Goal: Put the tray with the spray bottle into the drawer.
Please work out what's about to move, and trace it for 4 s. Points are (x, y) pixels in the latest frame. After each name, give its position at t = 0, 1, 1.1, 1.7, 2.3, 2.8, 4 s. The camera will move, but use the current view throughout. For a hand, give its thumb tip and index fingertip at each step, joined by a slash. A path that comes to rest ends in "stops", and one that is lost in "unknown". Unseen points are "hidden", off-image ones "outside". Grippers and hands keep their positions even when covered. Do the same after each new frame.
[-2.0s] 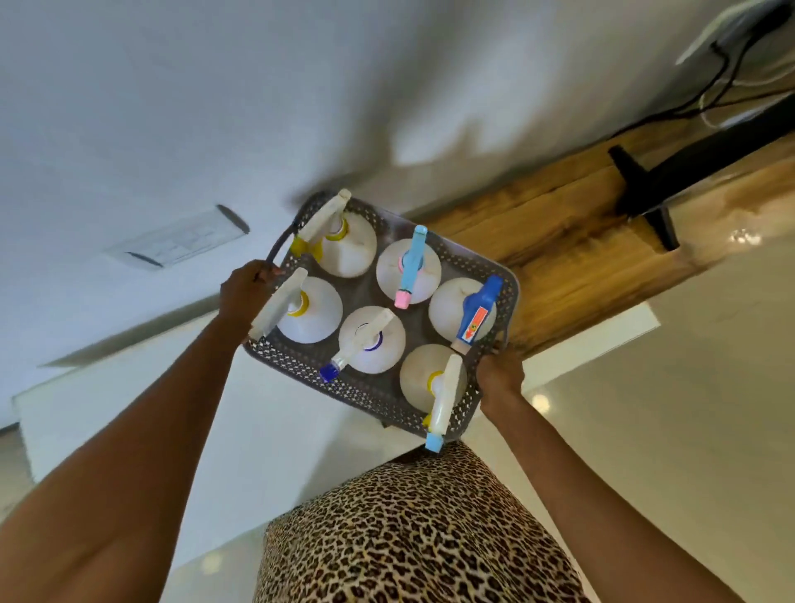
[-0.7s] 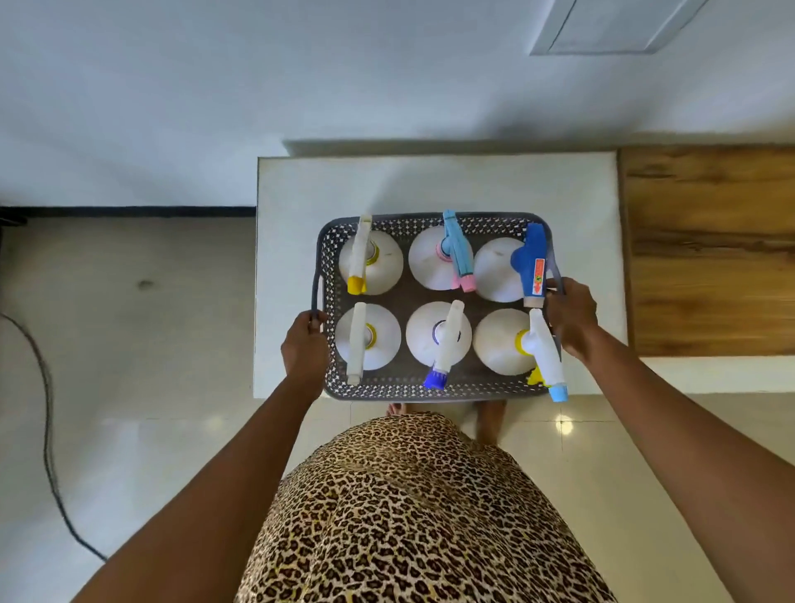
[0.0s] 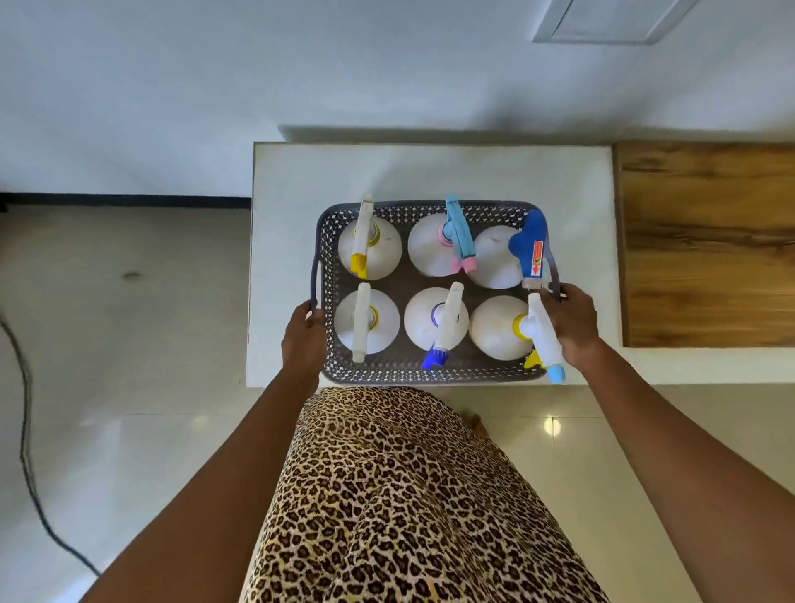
gray plastic tray with six spray bottles: (432, 292) (432, 273) stops
white drawer: hidden (431, 358) (431, 358) (411, 341) (410, 366) (413, 408) (431, 484)
left hand: (315, 309)/(312, 298) (359, 407)/(397, 403) (357, 392)/(392, 389) (354, 362)/(386, 351) (354, 392)/(387, 380) (353, 440)/(383, 426) (413, 527)/(396, 481)
right hand: (540, 291)/(538, 294) (490, 405)/(451, 403) (482, 389)/(443, 387) (476, 361)/(439, 347) (477, 392)/(440, 375) (477, 439)/(437, 422) (446, 515)/(465, 473)

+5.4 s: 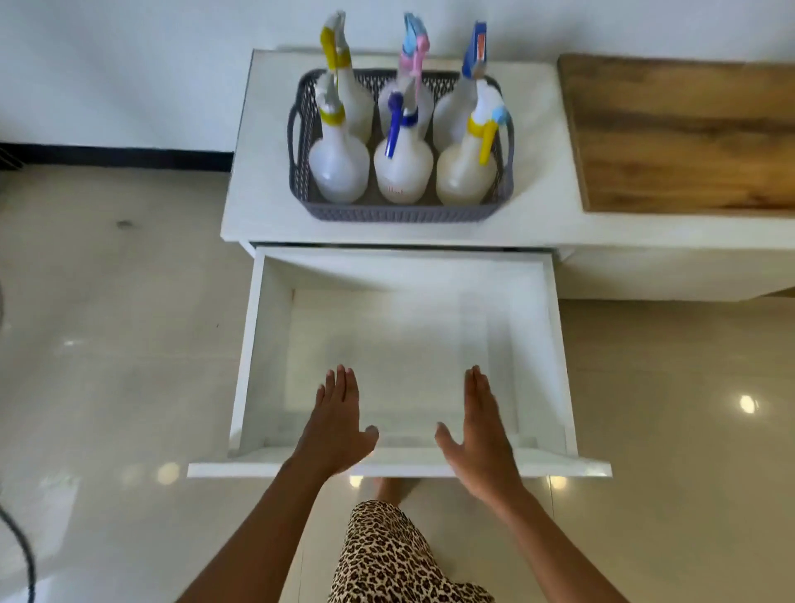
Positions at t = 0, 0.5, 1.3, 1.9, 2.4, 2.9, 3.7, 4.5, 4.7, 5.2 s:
gray plastic tray with six spray bottles: (401, 143) (401, 143) (405, 153) (417, 237) (411, 340) (405, 352) (403, 338) (396, 362) stops
white drawer: (401, 463) (401, 463) (401, 463) (401, 463) (401, 463) (401, 463) (401, 463) (401, 463) (404, 464) (404, 442)
left hand: (376, 419)/(345, 364) (293, 175)/(276, 158) (295, 143)/(301, 144) (293, 237)/(308, 237) (288, 339)/(302, 339) (309, 361)/(321, 357) (316, 357)/(320, 349) (365, 472)/(351, 435) (375, 512)/(356, 463) (351, 496)/(352, 440)
right hand: (434, 420)/(471, 365) (518, 186)/(527, 184) (508, 135)/(498, 148) (536, 226)/(521, 233) (530, 337)/(514, 336) (494, 353)/(484, 351) (487, 344)/(484, 348) (418, 462)/(434, 429) (411, 515)/(432, 467) (402, 506)/(432, 449)

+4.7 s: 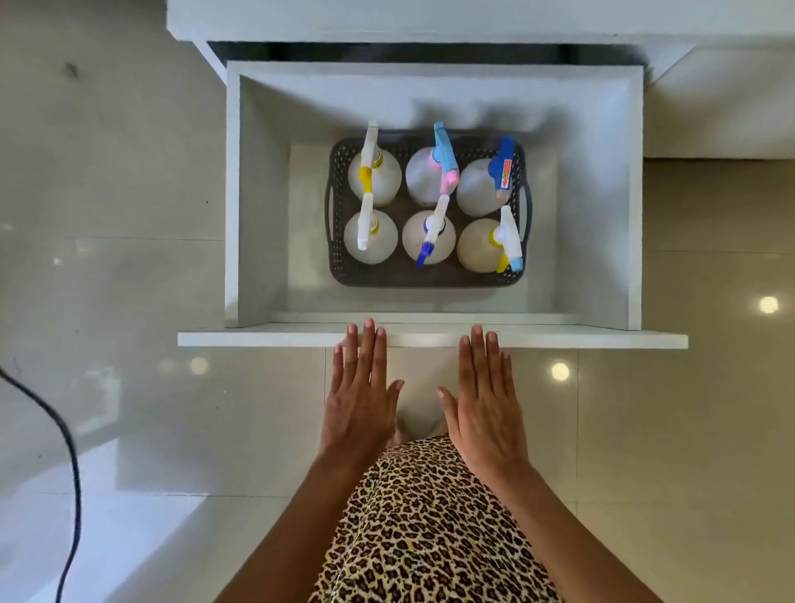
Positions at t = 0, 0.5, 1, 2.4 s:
white drawer: (432, 336) (432, 312) (435, 225) (432, 100)
left hand: (400, 384)/(377, 331) (372, 368)/(371, 304) (376, 261)/(377, 192) (366, 137)/(381, 49)
right hand: (442, 386)/(469, 335) (431, 378)/(469, 316) (431, 282)/(469, 211) (435, 139)/(469, 69)

